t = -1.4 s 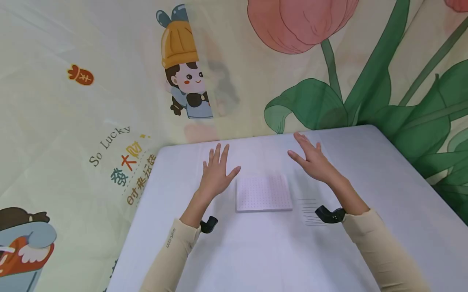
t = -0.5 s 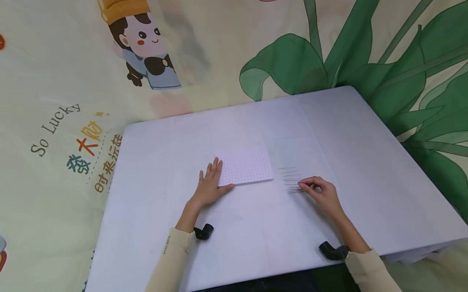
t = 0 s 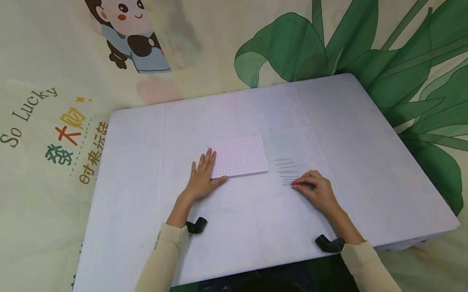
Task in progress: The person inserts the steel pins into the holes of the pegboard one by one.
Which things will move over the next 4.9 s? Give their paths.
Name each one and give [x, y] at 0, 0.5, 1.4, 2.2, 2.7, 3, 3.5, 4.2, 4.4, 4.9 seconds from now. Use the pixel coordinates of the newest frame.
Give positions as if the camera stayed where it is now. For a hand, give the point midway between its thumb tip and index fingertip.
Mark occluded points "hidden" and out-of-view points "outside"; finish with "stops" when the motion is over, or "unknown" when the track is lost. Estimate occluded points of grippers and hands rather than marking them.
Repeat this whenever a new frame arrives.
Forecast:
thin steel pin: [290, 185] [290, 185] [290, 185] [289, 184] [293, 180] [295, 177] [269, 167] [265, 166] stops
right hand: [293, 186] [291, 186] [289, 185] [290, 184] [295, 178] [296, 172] [270, 161] [264, 162] stops

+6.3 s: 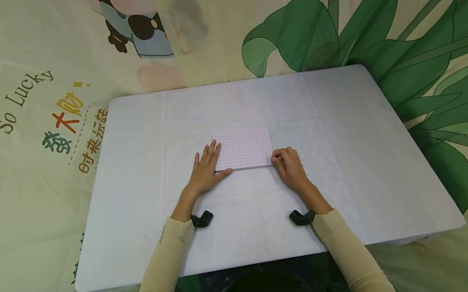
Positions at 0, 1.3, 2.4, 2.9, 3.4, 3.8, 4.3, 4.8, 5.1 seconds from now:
right hand: [271, 158] [272, 157] [296, 175] [295, 178] [293, 179] [292, 178] [292, 178] [293, 177] [294, 174]

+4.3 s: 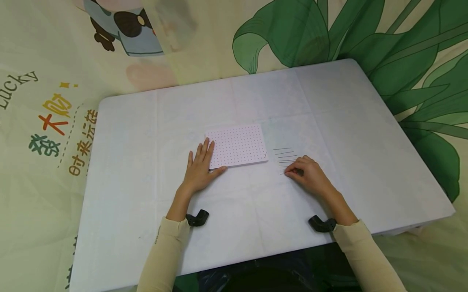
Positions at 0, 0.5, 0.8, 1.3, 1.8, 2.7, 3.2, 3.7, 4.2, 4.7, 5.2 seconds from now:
thin steel pin: [286, 174] [286, 173] [288, 170] [285, 161] [280, 154] [266, 151] stops
right hand: [285, 174] [286, 173] [287, 170] [286, 160] [280, 152] [266, 148] stops

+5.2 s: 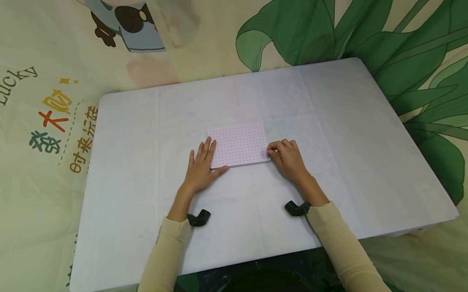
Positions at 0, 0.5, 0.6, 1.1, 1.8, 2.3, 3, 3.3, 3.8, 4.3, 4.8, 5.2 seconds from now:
thin steel pin: [289, 171] [289, 171] [289, 171] [289, 171] [289, 171] [289, 171] [291, 168] [292, 165] [288, 155] [282, 150] [270, 148] [268, 148]
right hand: [267, 150] [274, 146] [279, 147] [295, 168] [292, 172] [291, 172] [292, 170] [293, 164] [289, 151] [283, 144] [273, 144] [270, 145]

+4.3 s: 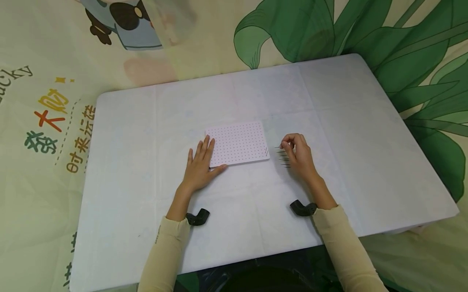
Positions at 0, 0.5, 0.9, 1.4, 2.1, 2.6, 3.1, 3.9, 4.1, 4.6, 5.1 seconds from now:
thin steel pin: [281, 148] [269, 147] stops
right hand: [282, 142] [271, 142] [269, 143] [267, 144] [266, 145] [265, 146] [265, 146] [286, 148] [293, 155] [293, 167] [291, 167]

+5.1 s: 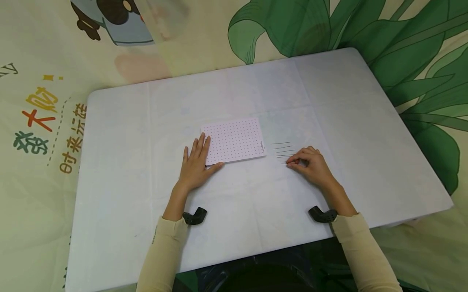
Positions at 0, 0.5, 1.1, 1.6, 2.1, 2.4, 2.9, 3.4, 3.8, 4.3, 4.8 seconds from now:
thin steel pin: [288, 164] [288, 164] [287, 165] [288, 162] [283, 148] [278, 140] [266, 140] [262, 140] stops
right hand: [288, 164] [287, 164] [287, 164] [289, 161] [284, 146] [279, 138] [266, 135] [263, 136] stops

